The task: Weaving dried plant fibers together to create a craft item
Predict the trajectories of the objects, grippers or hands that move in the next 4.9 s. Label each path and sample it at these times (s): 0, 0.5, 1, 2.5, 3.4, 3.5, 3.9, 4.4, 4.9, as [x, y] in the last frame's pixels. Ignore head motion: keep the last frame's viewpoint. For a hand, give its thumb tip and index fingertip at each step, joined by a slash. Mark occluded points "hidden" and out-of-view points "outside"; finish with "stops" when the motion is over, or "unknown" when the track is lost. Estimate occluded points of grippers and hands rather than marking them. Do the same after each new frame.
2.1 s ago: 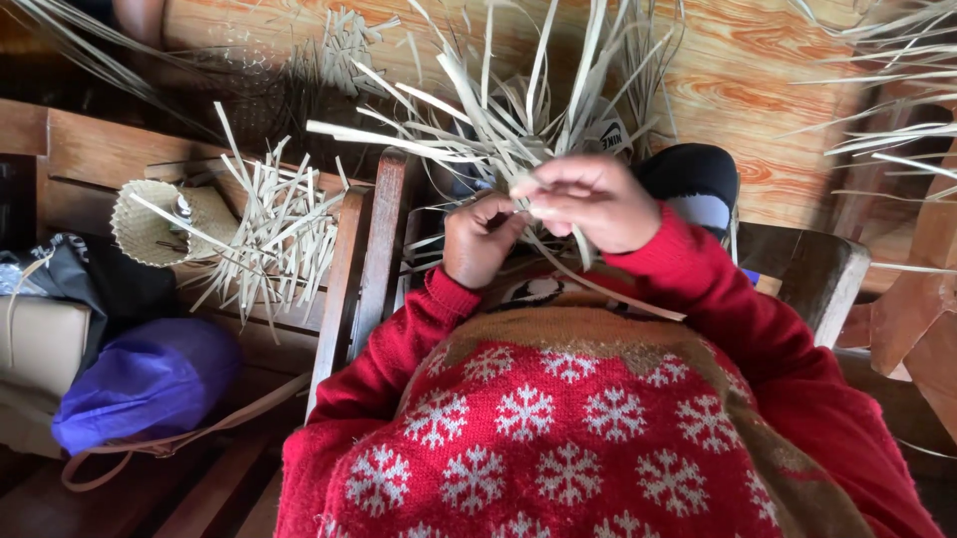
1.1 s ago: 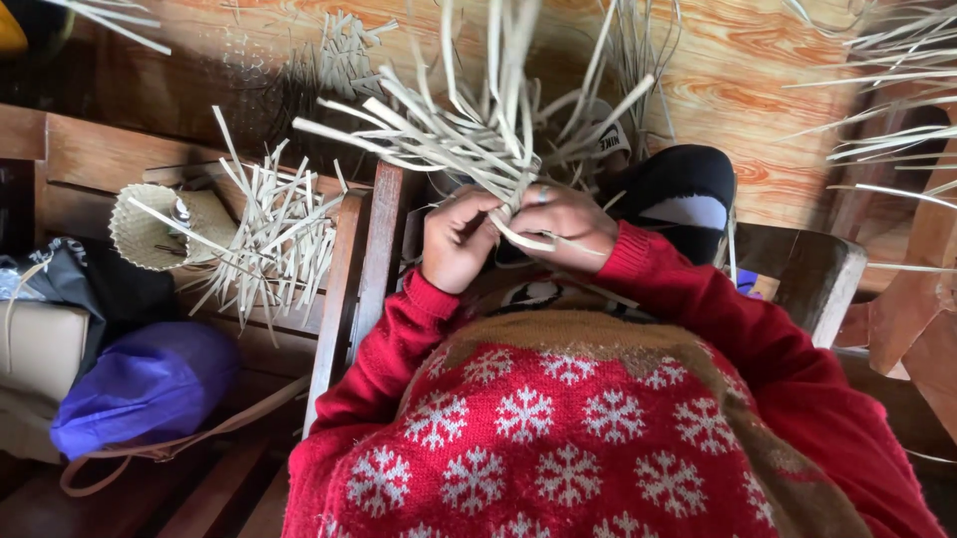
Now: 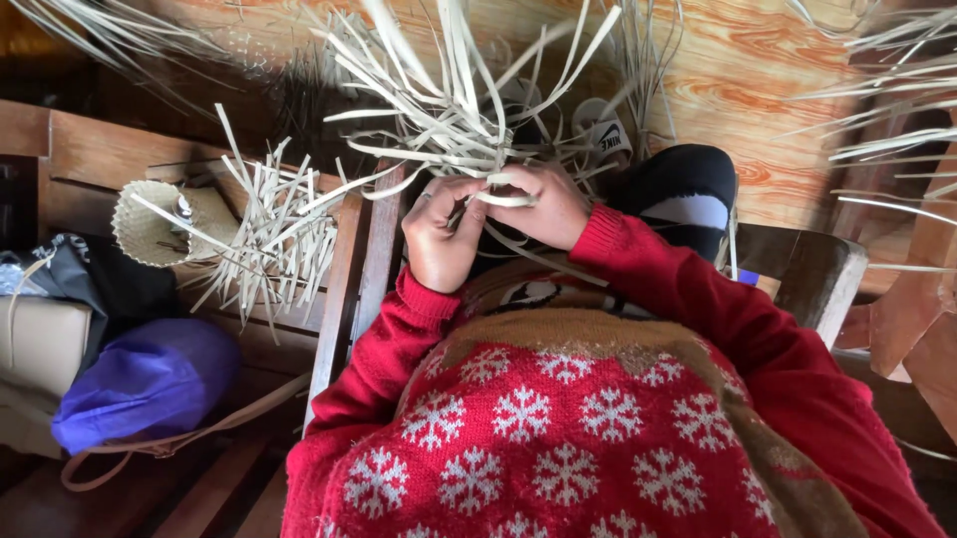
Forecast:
unfinished weaving of pale dried leaf strips: [467, 138] [497, 130] [512, 131] [519, 127] [509, 124] [505, 126] [505, 131] [507, 129] [511, 139]
left hand: [484, 193]/[483, 186] [511, 175]/[508, 167] [517, 172]/[518, 162] [522, 179]/[522, 166] [530, 184]/[527, 175] [523, 183]/[521, 174] [512, 181]/[508, 178] stops
right hand: [484, 204]/[493, 192] [520, 189]/[531, 190] [529, 183]/[538, 214] [528, 175]/[531, 179] [530, 160]/[519, 141] [546, 156]/[529, 145] [559, 176]/[547, 179] [523, 179]/[530, 178] [532, 215]/[546, 208]

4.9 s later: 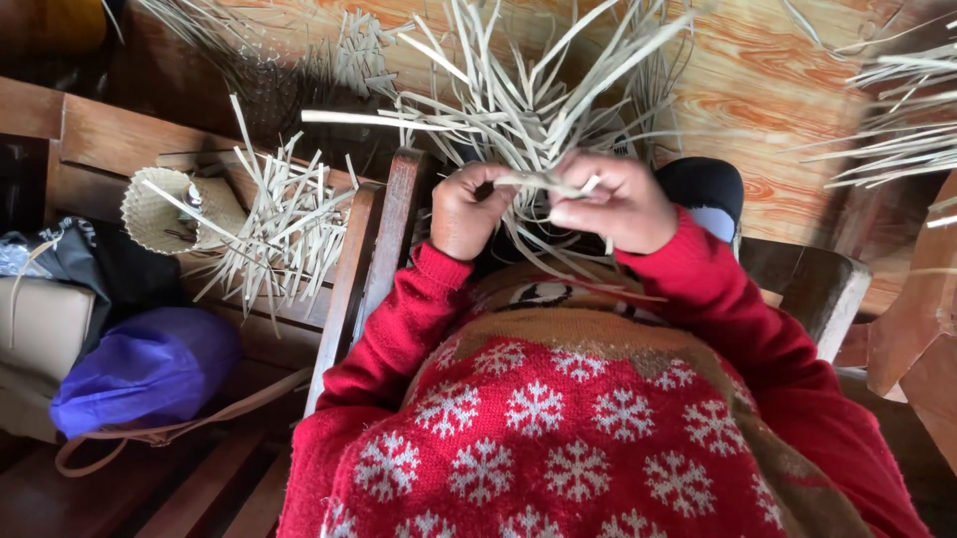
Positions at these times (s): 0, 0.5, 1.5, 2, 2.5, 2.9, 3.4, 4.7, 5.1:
left hand: [518, 186]/[515, 174] [512, 185]/[506, 181] [531, 194]/[534, 191] [524, 189]/[527, 184] [527, 201]/[528, 197] [526, 202]/[526, 196] [529, 199]/[528, 193] [533, 204]/[531, 199] [533, 209]/[530, 205]
right hand: [544, 217]/[559, 210] [521, 215]/[530, 216] [539, 187]/[540, 175] [532, 207]/[534, 215] [537, 184]/[531, 177] [553, 187]/[551, 177] [523, 180]/[531, 179] [534, 194]/[530, 178] [535, 200]/[537, 182]

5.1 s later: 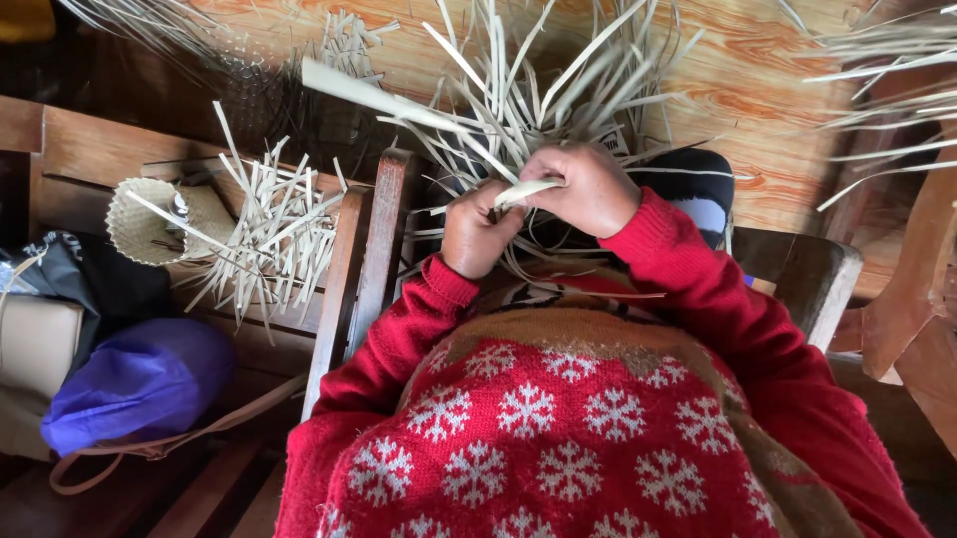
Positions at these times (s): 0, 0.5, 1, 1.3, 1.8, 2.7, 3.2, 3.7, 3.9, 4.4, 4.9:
unfinished weaving of pale dried leaf strips: [517, 145] [511, 147] [512, 152] [472, 140] [484, 139] [483, 141] [484, 130] [496, 138] [500, 144] [506, 141] [505, 136]
left hand: [524, 207]/[521, 203] [515, 196]/[512, 188] [506, 192]/[507, 187] [479, 182]/[482, 185] [494, 181]/[489, 171] [500, 183]/[500, 171] [504, 187]/[502, 174] [507, 186]/[511, 172] [509, 185]/[514, 170] [516, 186]/[518, 174] [528, 189]/[522, 181]
right hand: [526, 198]/[526, 180] [515, 233]/[518, 224] [525, 239]/[543, 236] [498, 192]/[494, 188] [521, 199]/[518, 195] [507, 201]/[517, 197] [510, 172]/[518, 168] [522, 178]/[531, 180] [527, 207]/[524, 206] [518, 204]/[526, 200] [532, 166]/[539, 186]

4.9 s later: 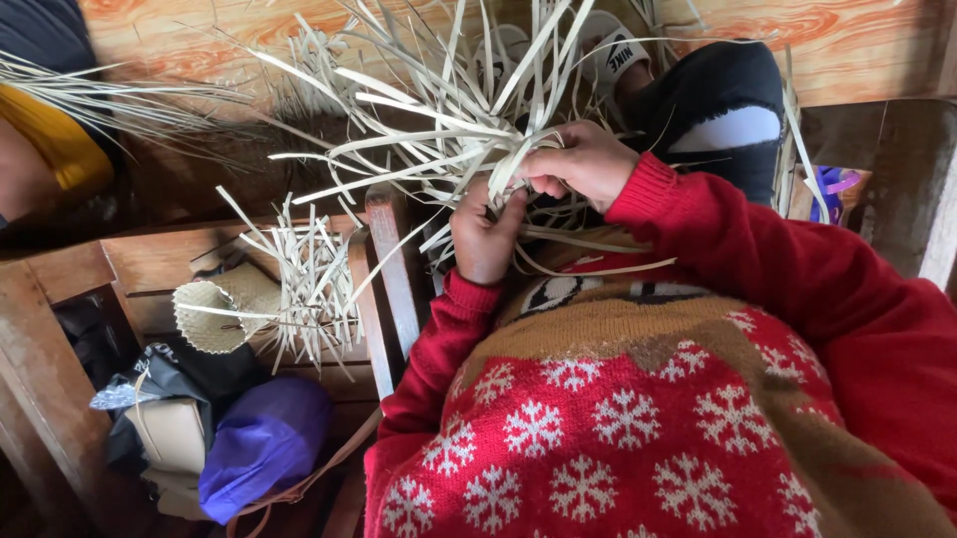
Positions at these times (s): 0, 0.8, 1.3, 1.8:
right hand: [519, 166]/[533, 185] [516, 177]/[524, 159] [513, 188]/[518, 170] [536, 211]/[545, 205]

